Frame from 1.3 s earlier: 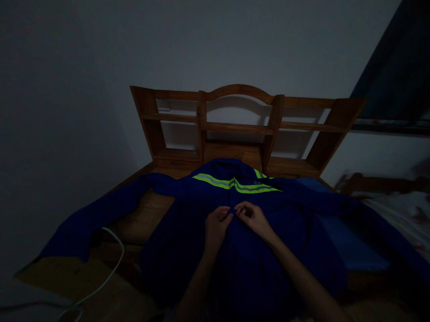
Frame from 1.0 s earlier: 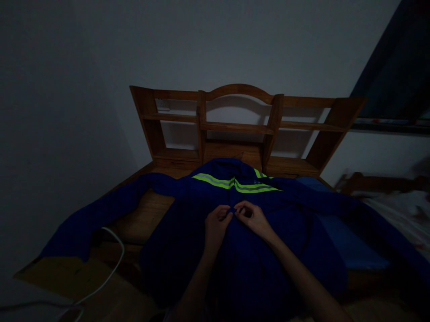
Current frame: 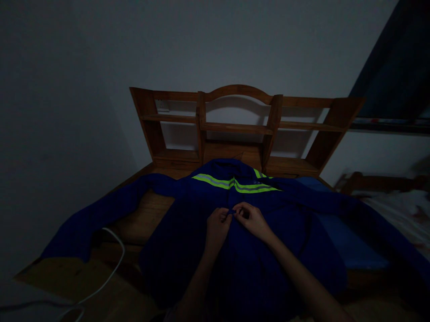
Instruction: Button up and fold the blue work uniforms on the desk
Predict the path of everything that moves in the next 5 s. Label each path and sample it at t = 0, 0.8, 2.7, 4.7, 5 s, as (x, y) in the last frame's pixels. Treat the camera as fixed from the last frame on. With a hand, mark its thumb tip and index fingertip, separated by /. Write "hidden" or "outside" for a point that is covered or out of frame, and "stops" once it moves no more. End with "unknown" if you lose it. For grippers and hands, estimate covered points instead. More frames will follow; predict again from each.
right hand: (237, 214)/(234, 210) (236, 213)/(235, 209) (243, 214)/(238, 213) (245, 207)/(241, 204) (272, 182)/(274, 175)

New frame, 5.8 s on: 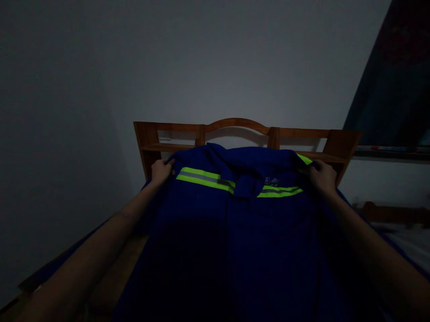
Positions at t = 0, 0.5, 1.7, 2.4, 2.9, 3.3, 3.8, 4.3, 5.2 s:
blue work jacket with reflective stripes: (234, 234) (229, 249) (226, 287) (229, 279) (229, 272) (228, 273) (228, 273) (227, 272) (227, 283)
left hand: (175, 162)/(171, 164) (188, 193)/(186, 184) (224, 289)/(222, 289) (225, 287)/(227, 285) (230, 283)/(227, 283) (225, 287)/(225, 282) (229, 286)/(224, 275) (226, 285)/(222, 273) outside
right hand: (312, 168)/(308, 166) (289, 200)/(284, 189) (239, 314)/(228, 297) (235, 291)/(232, 283) (235, 290)/(235, 289) (234, 291)/(234, 287) (235, 290)/(233, 287) (234, 292)/(234, 288) outside

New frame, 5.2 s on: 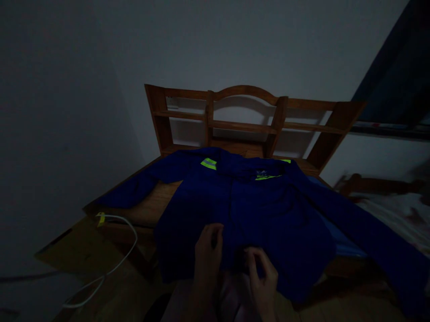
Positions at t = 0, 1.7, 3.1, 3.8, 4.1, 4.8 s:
blue work jacket with reflective stripes: (234, 211) (240, 196) (237, 199) (239, 198) (238, 198) (237, 195)
left hand: (223, 229)/(226, 228) (194, 175)/(187, 167) (229, 210)/(228, 211) (236, 206)/(235, 207) stops
right hand: (251, 253)/(246, 250) (297, 184)/(305, 176) (255, 218)/(248, 217) (250, 209)/(244, 206) (244, 210)/(238, 207) (240, 210)/(240, 210)

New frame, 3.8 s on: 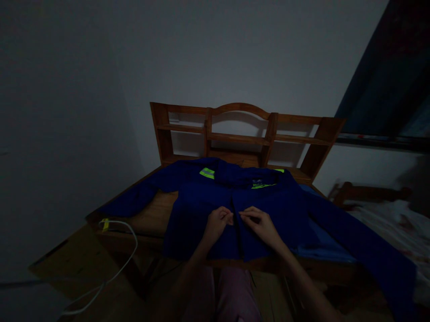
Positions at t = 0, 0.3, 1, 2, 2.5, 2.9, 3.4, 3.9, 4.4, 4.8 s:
left hand: (232, 214)/(231, 216) (230, 218)/(231, 217) (232, 216)/(231, 218) (231, 220)/(229, 220) (233, 222)/(231, 218) (231, 218)/(230, 219) (228, 249)/(235, 245) (231, 254)/(238, 256) stops
right hand: (244, 217)/(239, 214) (239, 218)/(234, 216) (236, 218)/(236, 218) (236, 216)/(236, 217) (237, 216)/(236, 220) (241, 213)/(239, 215) (252, 268)/(247, 253) (248, 262)/(243, 254) (254, 259)/(245, 251) (246, 263)/(238, 260)

